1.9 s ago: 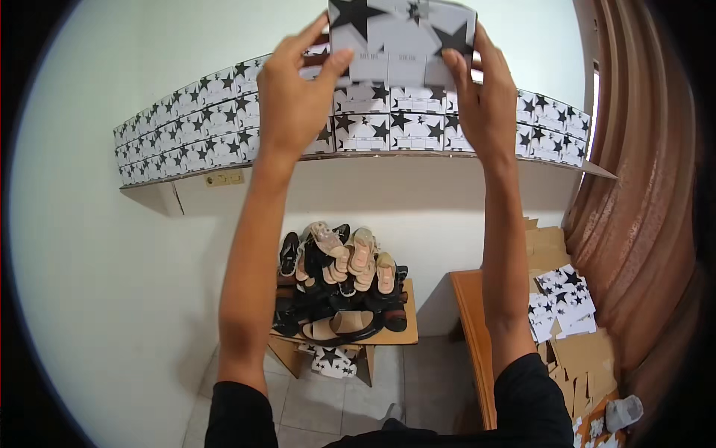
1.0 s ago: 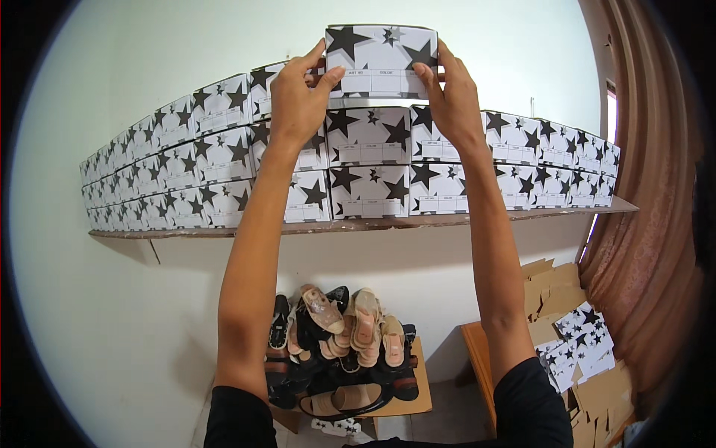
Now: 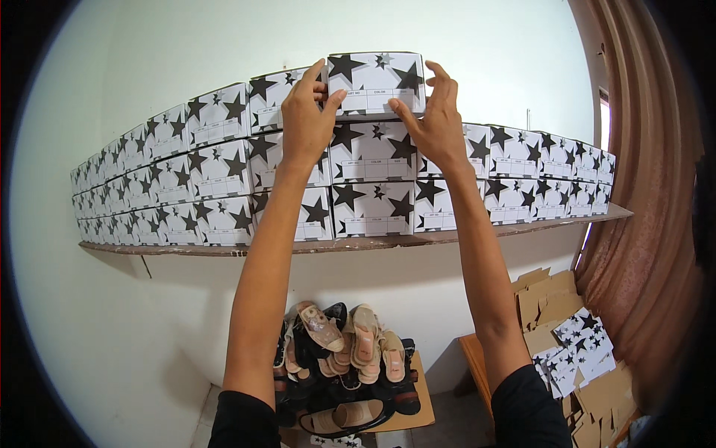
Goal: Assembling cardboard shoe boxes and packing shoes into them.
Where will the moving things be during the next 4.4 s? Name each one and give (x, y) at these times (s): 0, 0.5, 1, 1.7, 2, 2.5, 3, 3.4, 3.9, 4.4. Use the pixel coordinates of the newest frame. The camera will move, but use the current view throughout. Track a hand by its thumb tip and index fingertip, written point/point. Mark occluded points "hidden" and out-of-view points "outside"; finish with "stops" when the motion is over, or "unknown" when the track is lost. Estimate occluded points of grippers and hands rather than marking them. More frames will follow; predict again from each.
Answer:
white star-patterned shoe box: (568, 367) (568, 367) (568, 367) (568, 367) (568, 367) (562, 365) (581, 355) (617, 364) hidden hidden
left hand: (346, 92)/(329, 70) (360, 137)/(344, 101) (405, 378)/(412, 360) (499, 418)/(498, 414) (531, 401)/(529, 397) (534, 384)/(532, 371) (546, 372)/(543, 367) (593, 375)/(593, 371) unknown
right hand: (395, 98)/(429, 70) (396, 133)/(413, 95) (463, 343)/(471, 312) (537, 430)/(547, 420) (553, 416)/(560, 409) (554, 402)/(564, 398) (577, 389)/(578, 388) (603, 416)/(605, 415) unknown

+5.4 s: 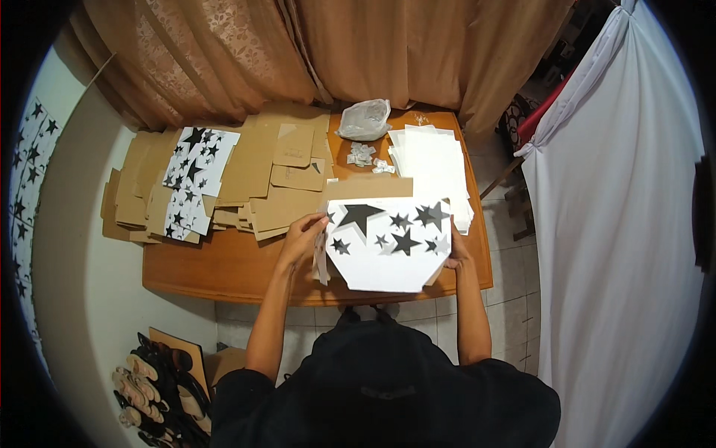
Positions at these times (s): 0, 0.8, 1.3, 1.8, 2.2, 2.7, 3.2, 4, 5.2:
white star-patterned shoe box: (386, 237) (376, 204) (346, 205) (363, 234) (361, 245) (366, 252) (369, 245) (372, 250) (372, 251)
left hand: (329, 225)/(324, 217) (349, 248)/(360, 215) (322, 203)/(321, 193) (313, 241)/(315, 227) (322, 254)/(321, 236) (351, 252)/(333, 228) (355, 210)/(347, 190) (358, 267)/(346, 236) (374, 288)/(368, 253)
right hand: (452, 217)/(421, 221) (439, 214)/(404, 200) (377, 260)/(386, 219) (415, 221)/(404, 219) (402, 233)/(399, 232) (388, 252)/(396, 225) (386, 253)/(397, 223) (375, 264)/(391, 227) (376, 268)/(386, 228)

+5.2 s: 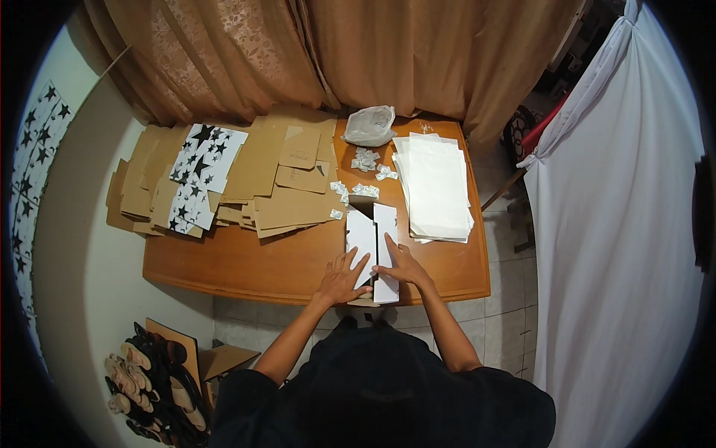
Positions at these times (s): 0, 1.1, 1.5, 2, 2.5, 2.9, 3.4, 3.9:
left hand: (371, 291)/(367, 256) (367, 280)/(364, 275) (363, 278)/(361, 274) (365, 276)/(363, 272) (367, 228)/(365, 222) (370, 213)/(373, 212) (362, 240)/(369, 235) (359, 246)/(368, 236)
right hand: (374, 271)/(386, 232) (369, 266)/(386, 236) (371, 263)/(385, 240) (372, 262)/(386, 239) (371, 266)/(385, 240) (370, 262)/(385, 240) stops

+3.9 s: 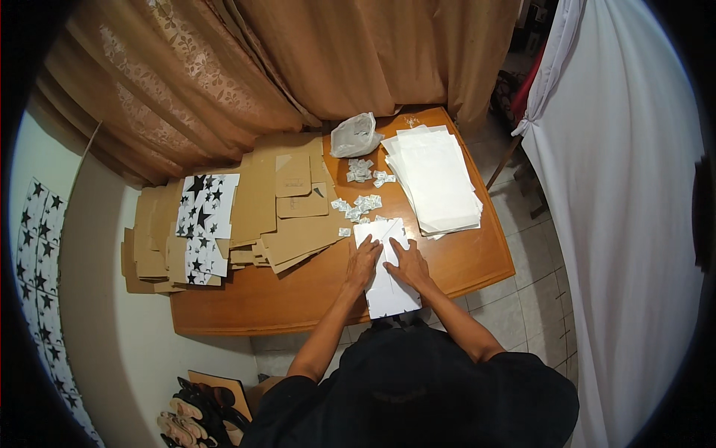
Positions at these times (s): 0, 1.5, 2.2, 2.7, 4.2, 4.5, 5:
white star-patterned shoe box: (387, 268) (345, 261) (372, 255) (363, 252) (343, 213) stops
left hand: (375, 257)/(382, 245) (388, 284)/(390, 254) (354, 294)/(322, 278) (350, 294)/(339, 279) (437, 223)/(430, 216) (422, 228)/(410, 215) (427, 217)/(421, 197)
right hand: (386, 266)/(393, 240) (433, 224)/(425, 229) (425, 255)/(428, 238) (410, 273)/(421, 244) (459, 217)/(463, 202) (452, 217)/(462, 197) (463, 192)/(465, 189)

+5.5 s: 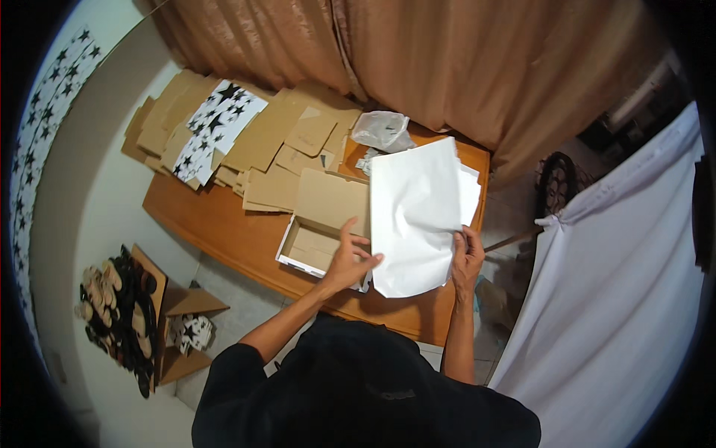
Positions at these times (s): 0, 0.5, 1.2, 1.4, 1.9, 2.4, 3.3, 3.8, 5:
white tissue paper sheet: (415, 218) (327, 261) (329, 253) (329, 254) (327, 249) (323, 246) (333, 254) stops
left hand: (379, 259)/(354, 220) (302, 219)/(306, 209) (292, 228)/(294, 226) (291, 228)/(291, 227) (293, 225)/(291, 224) (289, 237)/(288, 233) (321, 261)/(327, 240) (327, 257)/(327, 243) (330, 263)/(324, 241)
right hand: (461, 234)/(463, 227) (366, 250)/(365, 243) (391, 249)/(409, 237) (390, 248)/(407, 236) (390, 245)/(409, 234) (372, 270)/(384, 256) (344, 265)/(359, 246) (351, 261)/(357, 253) (349, 261)/(363, 249)

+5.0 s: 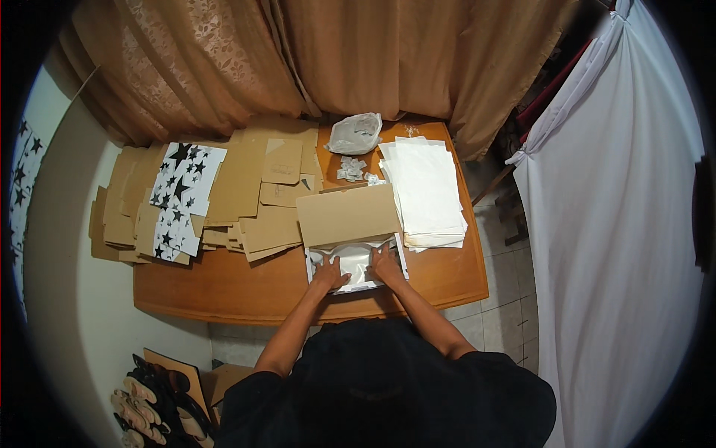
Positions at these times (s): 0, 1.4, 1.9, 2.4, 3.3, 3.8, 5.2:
white star-patterned shoe box: (352, 239) (307, 260) (306, 258) (306, 258) (306, 258) (306, 258) (310, 276)
white tissue paper sheet: (355, 263) (313, 283) (313, 283) (313, 283) (313, 283) (313, 283) hidden
small silica gel packet: hidden (364, 226) (375, 235) (376, 235) (349, 267) (322, 276) hidden
left hand: (351, 277)/(334, 261) (285, 301)/(278, 297) (342, 261)/(336, 255) (375, 257)/(369, 255) (353, 271)/(347, 267) (319, 280)/(313, 273) (311, 298)/(305, 287)
right hand: (369, 268)/(376, 251) (364, 268)/(364, 254) (375, 239)/(376, 232) (380, 239)/(378, 233) (353, 272)/(353, 264) (330, 274)/(328, 269) (333, 289)/(331, 279)

